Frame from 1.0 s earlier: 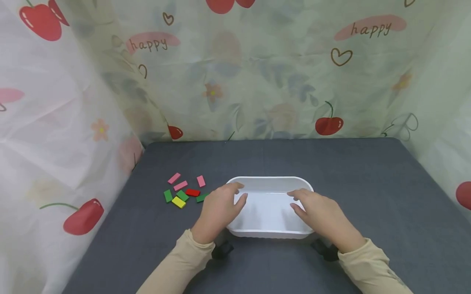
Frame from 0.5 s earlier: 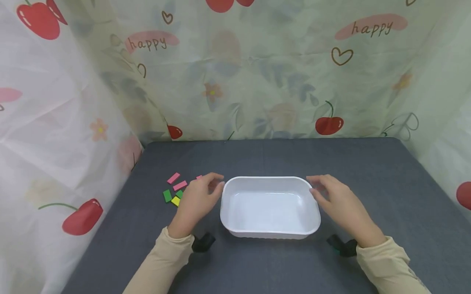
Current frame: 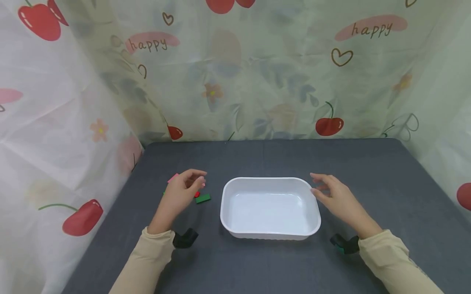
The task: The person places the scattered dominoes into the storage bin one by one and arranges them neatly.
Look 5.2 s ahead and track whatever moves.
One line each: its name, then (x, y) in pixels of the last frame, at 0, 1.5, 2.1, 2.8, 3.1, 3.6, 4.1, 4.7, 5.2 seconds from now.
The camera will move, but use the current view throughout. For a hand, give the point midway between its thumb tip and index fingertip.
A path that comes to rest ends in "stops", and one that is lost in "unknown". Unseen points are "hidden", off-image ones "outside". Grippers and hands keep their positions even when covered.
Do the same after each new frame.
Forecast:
dark green domino: (203, 198) (203, 198) (203, 198) (204, 198) (206, 201) (207, 204) (210, 202) (206, 192) (233, 182)
left hand: (208, 176) (199, 191) (201, 196) (201, 199) (203, 203) (207, 202) (211, 200) (208, 191) (233, 183)

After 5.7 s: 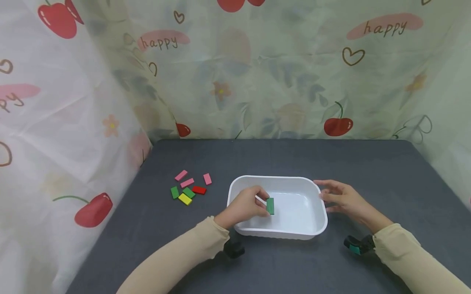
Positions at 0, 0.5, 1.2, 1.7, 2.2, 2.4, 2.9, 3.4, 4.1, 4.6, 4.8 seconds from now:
dark green domino: (270, 206) (269, 207) (269, 207) (277, 207) (292, 208) (297, 207) (304, 207) stops
left hand: (268, 205) (267, 207) (266, 207) (272, 208) (287, 209) (291, 209) (297, 209) (298, 209) (230, 160) (172, 172) (172, 182)

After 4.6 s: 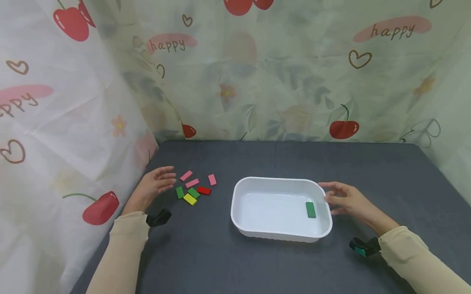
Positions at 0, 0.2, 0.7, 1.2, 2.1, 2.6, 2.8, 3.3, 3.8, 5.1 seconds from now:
green domino: (180, 193) (180, 193) (180, 192) (180, 191) (203, 173) (253, 182) (265, 189) (280, 203) (280, 209) (280, 207)
left hand: (177, 172) (177, 182) (181, 192) (181, 191) (203, 174) (250, 183) (262, 190) (277, 202) (276, 208) (274, 205)

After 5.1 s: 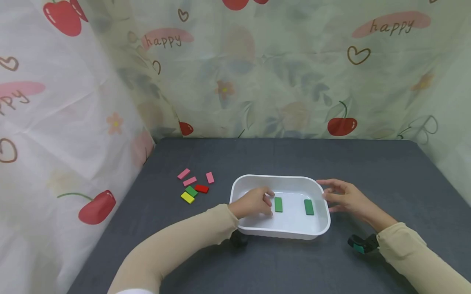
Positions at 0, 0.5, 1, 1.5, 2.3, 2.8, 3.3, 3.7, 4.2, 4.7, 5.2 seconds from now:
green domino: (278, 205) (280, 205) (290, 206) (298, 206) stops
left hand: (272, 203) (273, 206) (284, 206) (292, 208) (295, 209) (293, 207) (251, 171) (194, 163) (191, 186) (193, 189) (194, 189)

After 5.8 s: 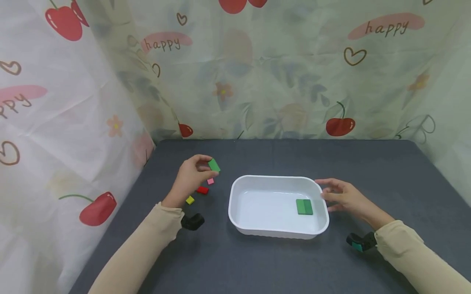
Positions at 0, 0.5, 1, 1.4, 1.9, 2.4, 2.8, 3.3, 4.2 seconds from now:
green domino: (214, 166) (264, 180) (274, 200) (274, 204) (273, 205) (273, 204) (273, 205) (276, 204) (291, 206)
left hand: (216, 166) (263, 180) (274, 199) (273, 204) (272, 204) (272, 203) (271, 200) (271, 205) (285, 206)

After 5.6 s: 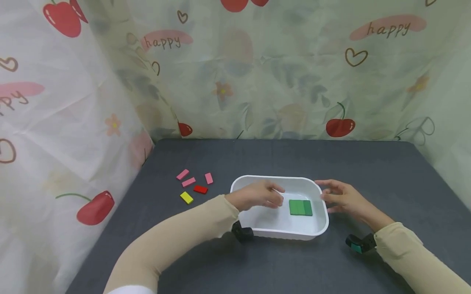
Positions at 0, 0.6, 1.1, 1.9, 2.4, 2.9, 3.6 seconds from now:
pink domino: (183, 175) (183, 175) (183, 175) (183, 175) (184, 174) (185, 173) (197, 154)
left hand: (281, 195) (214, 136) (184, 158) (184, 172) (186, 173) (186, 173) (198, 155)

